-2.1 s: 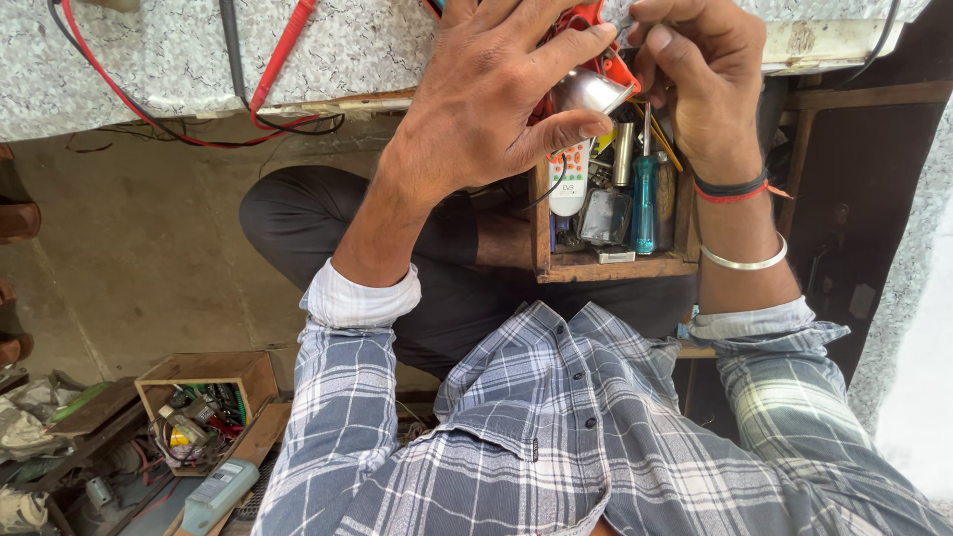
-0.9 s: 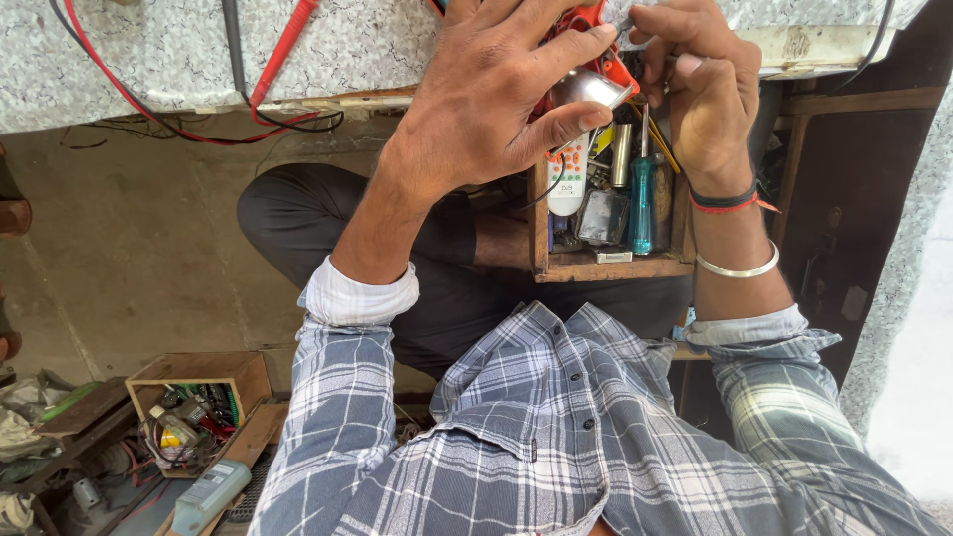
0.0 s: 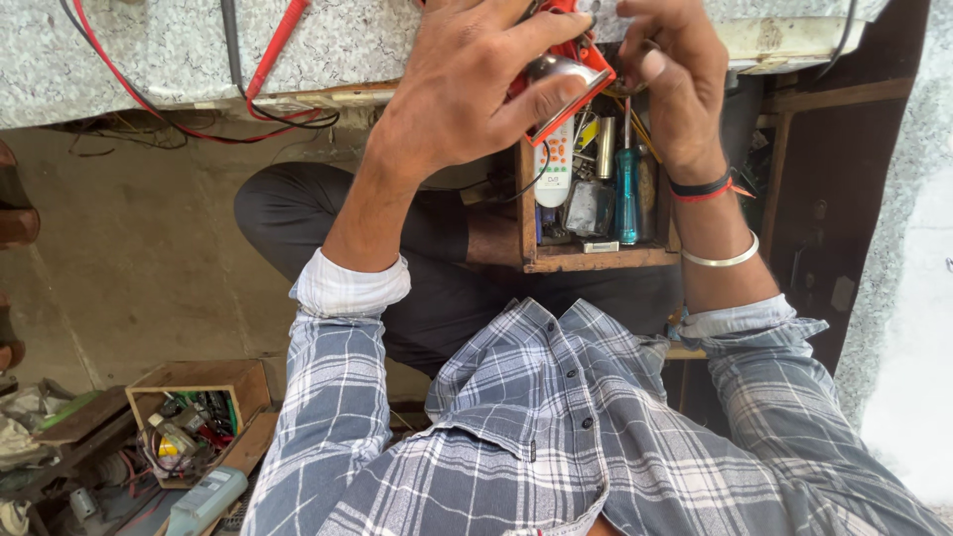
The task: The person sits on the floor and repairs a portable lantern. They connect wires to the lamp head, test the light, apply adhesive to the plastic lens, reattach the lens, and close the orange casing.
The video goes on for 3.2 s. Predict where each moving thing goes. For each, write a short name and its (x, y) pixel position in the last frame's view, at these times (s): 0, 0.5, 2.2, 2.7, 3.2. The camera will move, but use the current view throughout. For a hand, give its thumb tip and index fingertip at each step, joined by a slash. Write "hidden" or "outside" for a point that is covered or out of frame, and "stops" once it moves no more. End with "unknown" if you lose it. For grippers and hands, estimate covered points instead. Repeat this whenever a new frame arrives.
orange lantern body with battery and reflector: (557, 60) (552, 68) outside stops
right hand: (645, 58)/(625, 20) (600, 81)/(601, 64) (692, 1)/outside outside outside

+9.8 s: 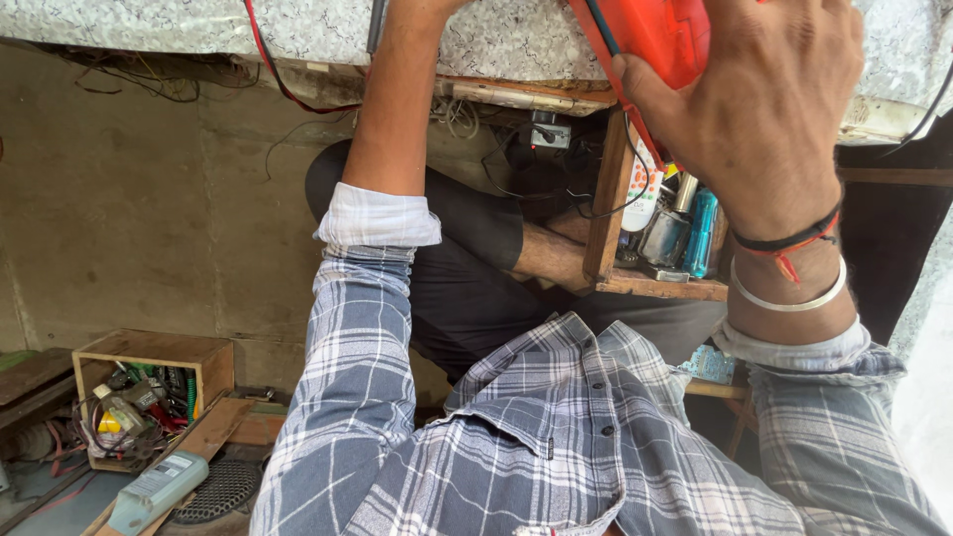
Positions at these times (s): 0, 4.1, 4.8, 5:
orange lantern body with battery and reflector: (622, 82) hidden (634, 78) (629, 64)
orange lantern casing cover: (658, 42) (601, 86) (647, 82) (647, 69)
right hand: (660, 85)/(699, 4) (708, 100)/(658, 55) (716, 68)/(678, 43) (723, 73)/(689, 56)

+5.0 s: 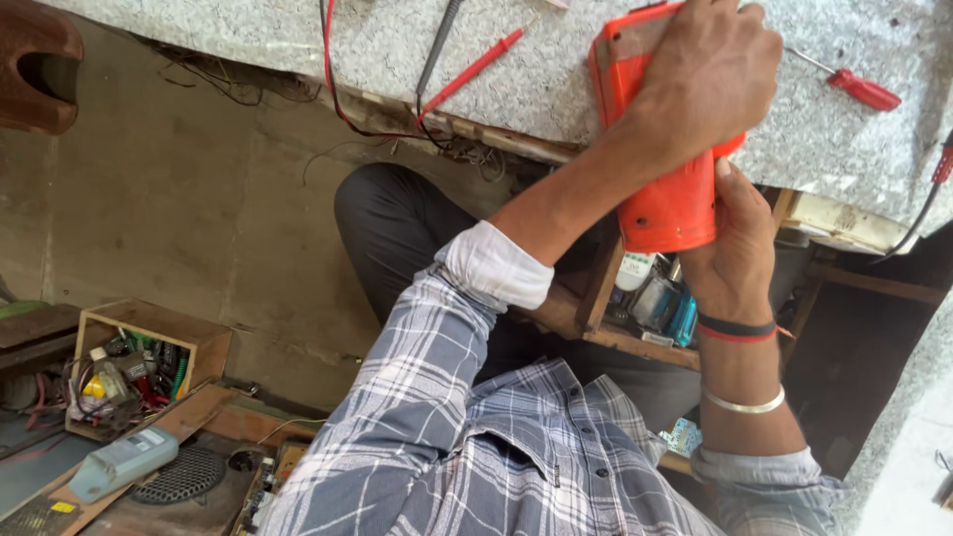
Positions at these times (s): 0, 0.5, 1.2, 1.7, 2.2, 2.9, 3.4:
orange lantern body with battery and reflector: (648, 141) (648, 147) (647, 166) (650, 183) (638, 185) (600, 179) (558, 173)
orange lantern casing cover: (663, 149) (664, 156) (660, 181) (657, 187) (646, 187) (574, 175) (528, 165)
right hand: (730, 164)/(702, 144) (732, 174)/(711, 139) (724, 166)/(697, 140) (744, 167)/(698, 145) (687, 215)/(670, 166) (553, 252)/(650, 179) (533, 264)/(602, 168)

